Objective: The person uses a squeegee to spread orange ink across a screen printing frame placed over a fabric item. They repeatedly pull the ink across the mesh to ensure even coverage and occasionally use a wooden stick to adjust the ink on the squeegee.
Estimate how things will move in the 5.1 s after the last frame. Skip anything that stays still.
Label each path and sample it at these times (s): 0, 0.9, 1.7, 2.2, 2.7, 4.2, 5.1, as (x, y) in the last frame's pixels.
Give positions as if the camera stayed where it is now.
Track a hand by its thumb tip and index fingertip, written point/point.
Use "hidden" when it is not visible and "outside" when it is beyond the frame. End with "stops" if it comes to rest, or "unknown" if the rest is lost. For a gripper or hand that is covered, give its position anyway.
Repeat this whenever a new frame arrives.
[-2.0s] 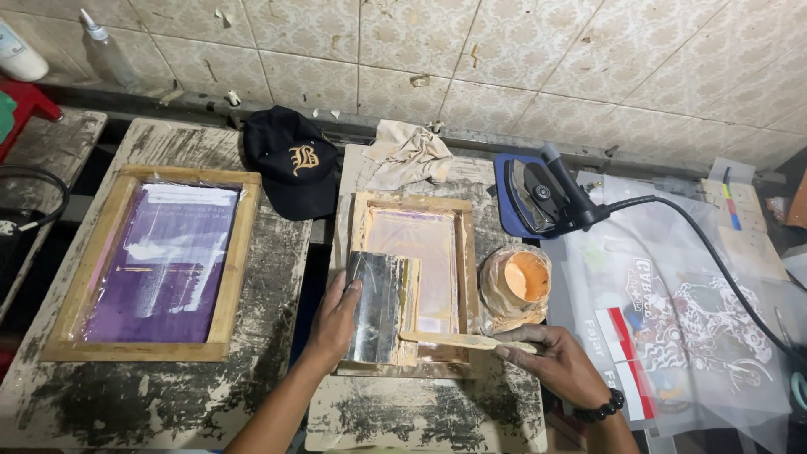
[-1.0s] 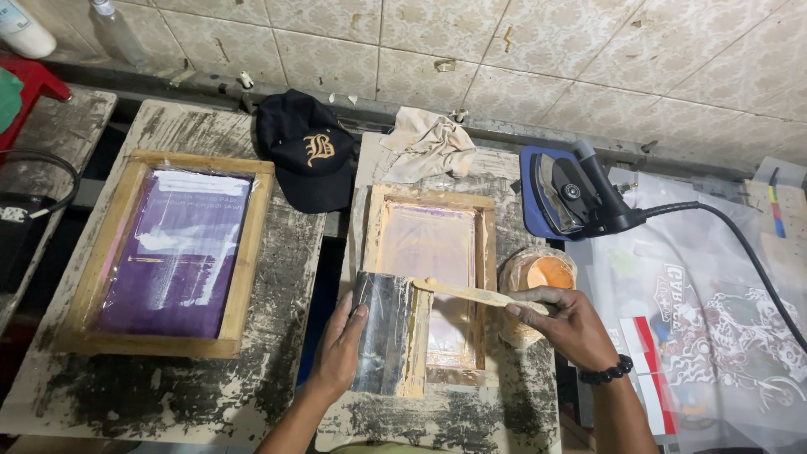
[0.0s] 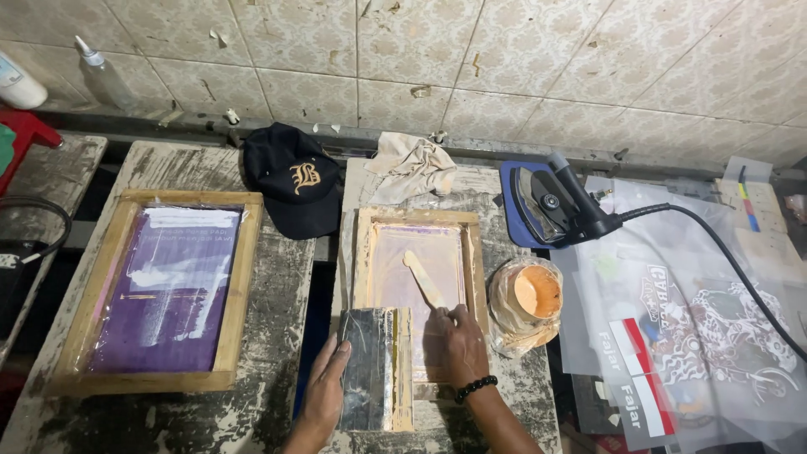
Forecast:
metal-handled squeegee: (375, 370) (390, 351) (395, 364) (390, 380) (374, 381) (364, 359) (460, 346)
wooden ink stick: (427, 285) (482, 363) (465, 379) (481, 337) (457, 285) (549, 315) (556, 324)
left hand: (344, 348)/(335, 334) (374, 338)/(370, 328) (376, 352)/(374, 317) (368, 356)/(372, 348) (354, 363)/(364, 349) (359, 352)/(399, 344) (447, 362)/(441, 375)
right hand: (443, 313)/(445, 327) (531, 408)/(514, 381) (522, 421)/(503, 387) (517, 372)/(506, 345) (487, 310)/(480, 311) (570, 373)/(576, 341) (463, 389)/(477, 360)

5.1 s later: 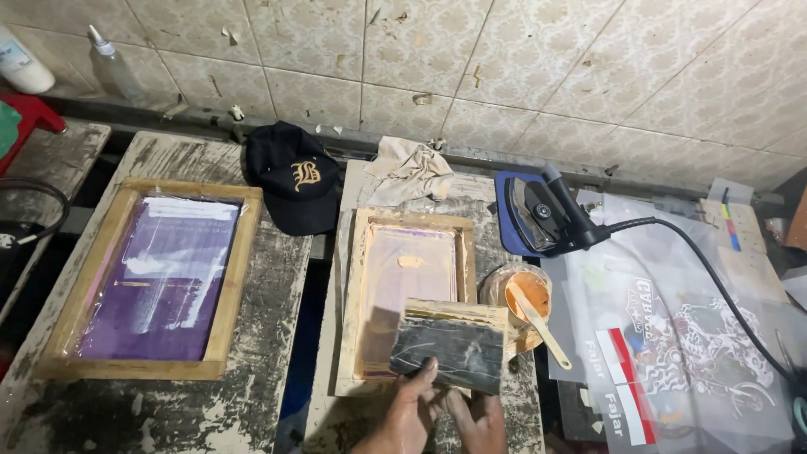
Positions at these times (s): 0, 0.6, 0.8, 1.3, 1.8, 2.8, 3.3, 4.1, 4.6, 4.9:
metal-handled squeegee: (450, 346) (491, 316) (453, 282) (409, 244) (401, 284) (402, 272) (402, 290) (405, 296) (411, 285) (404, 255)
left hand: (437, 361)/(430, 373) (344, 377)/(333, 358) (368, 398)/(343, 356) stops
right hand: (452, 386)/(466, 360) (496, 307)/(490, 294) (456, 291)/(465, 262) (427, 240)/(418, 245) (408, 289)/(404, 277) (412, 264)/(409, 269) (410, 303)/(406, 278) (417, 296)/(416, 296) (425, 282)/(414, 274) (418, 249)/(412, 248)

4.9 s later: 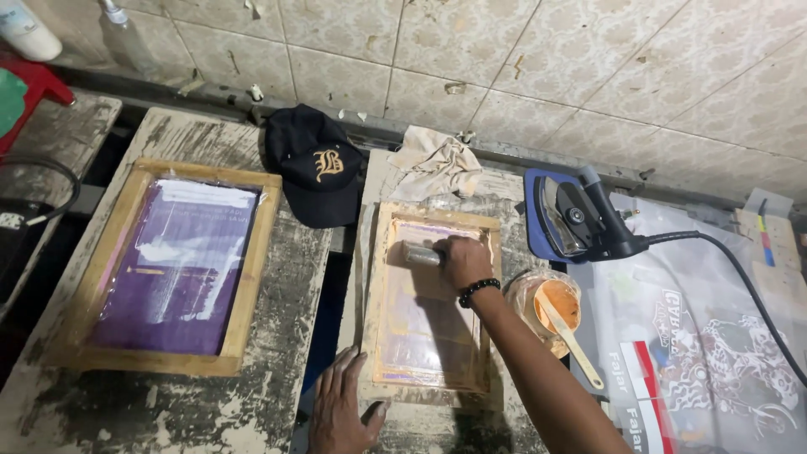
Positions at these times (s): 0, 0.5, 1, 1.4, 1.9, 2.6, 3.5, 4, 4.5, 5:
metal-handled squeegee: (427, 255) (425, 275) (427, 248) (427, 289) (436, 268) (425, 303) (422, 287) (422, 306) (421, 284) (422, 303)
right hand: (443, 249)/(436, 247) (435, 282)/(430, 267) (440, 240)/(435, 237) (437, 288)/(435, 283) (454, 270)/(442, 256) (437, 301)/(426, 290) (430, 285)/(428, 280) (433, 314)/(424, 295) (435, 284)/(429, 275) (432, 318)/(427, 289)

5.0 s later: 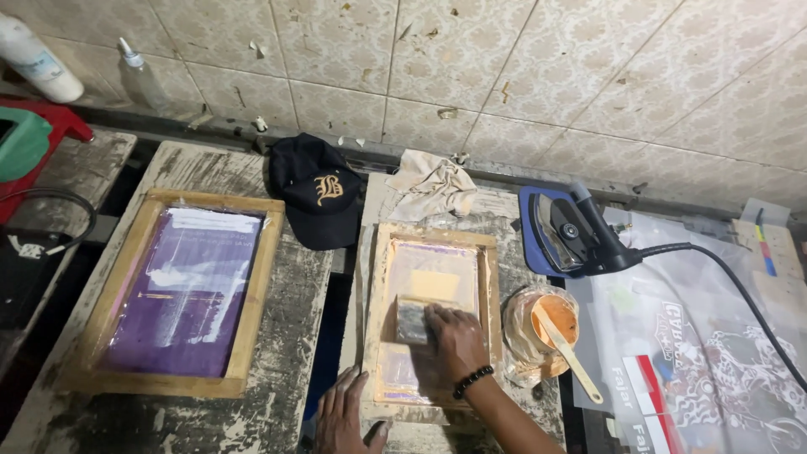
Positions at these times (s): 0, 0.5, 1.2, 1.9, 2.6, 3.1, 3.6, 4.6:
metal-handled squeegee: (422, 320) (424, 289) (420, 336) (430, 300) (422, 283) (423, 293) (424, 262) (423, 255)
right hand: (433, 335)/(427, 307) (439, 290)/(434, 284) (431, 330)/(422, 324) (443, 295)/(433, 300) (431, 270)/(430, 280) (430, 302)/(423, 282) (437, 259)/(436, 270) (439, 254)/(439, 263)

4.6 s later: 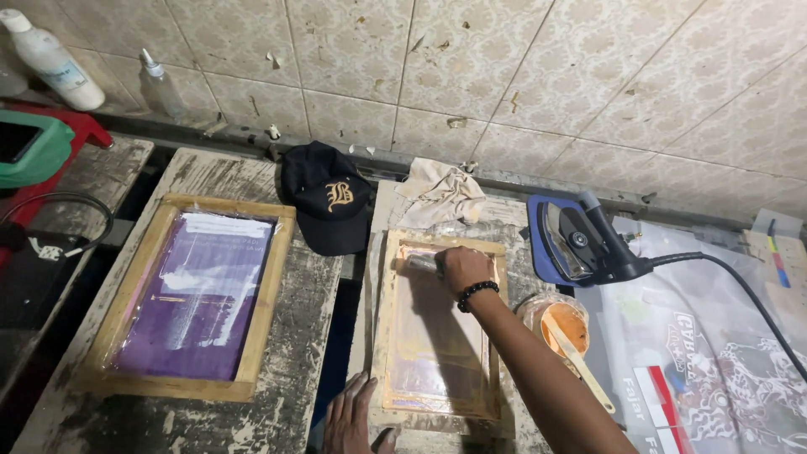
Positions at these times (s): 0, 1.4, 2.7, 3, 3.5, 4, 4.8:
metal-handled squeegee: (431, 264) (442, 283) (438, 301) (442, 320) (428, 346) (432, 354) (428, 356)
right hand: (447, 262)/(447, 272) (463, 288)/(456, 296) (451, 319)/(445, 298) (456, 317)/(447, 316) (439, 344)/(441, 349) (438, 355)/(435, 338) (438, 346)/(439, 354)

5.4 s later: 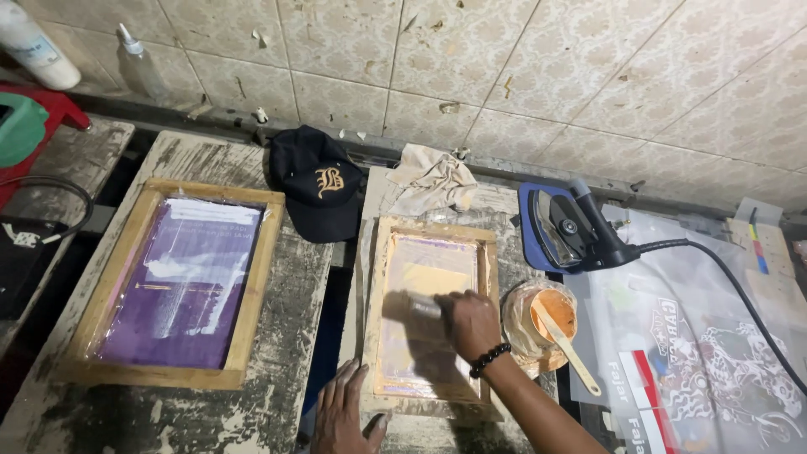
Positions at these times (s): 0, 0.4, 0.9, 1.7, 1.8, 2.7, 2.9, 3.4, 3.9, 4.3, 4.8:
metal-handled squeegee: (430, 305) (423, 274) (433, 282) (427, 263) (424, 289) (437, 269) (424, 261) (431, 280) (433, 262) (419, 304) (443, 317)
right hand: (445, 311)/(435, 299) (435, 274)/(432, 271) (442, 284)/(439, 270) (438, 259)/(438, 262) (436, 279)/(438, 289) (450, 262)/(447, 277) (442, 261)/(439, 267) (442, 276)/(437, 277) (445, 255)/(448, 270) (431, 303)/(433, 304) (452, 330)/(454, 317)

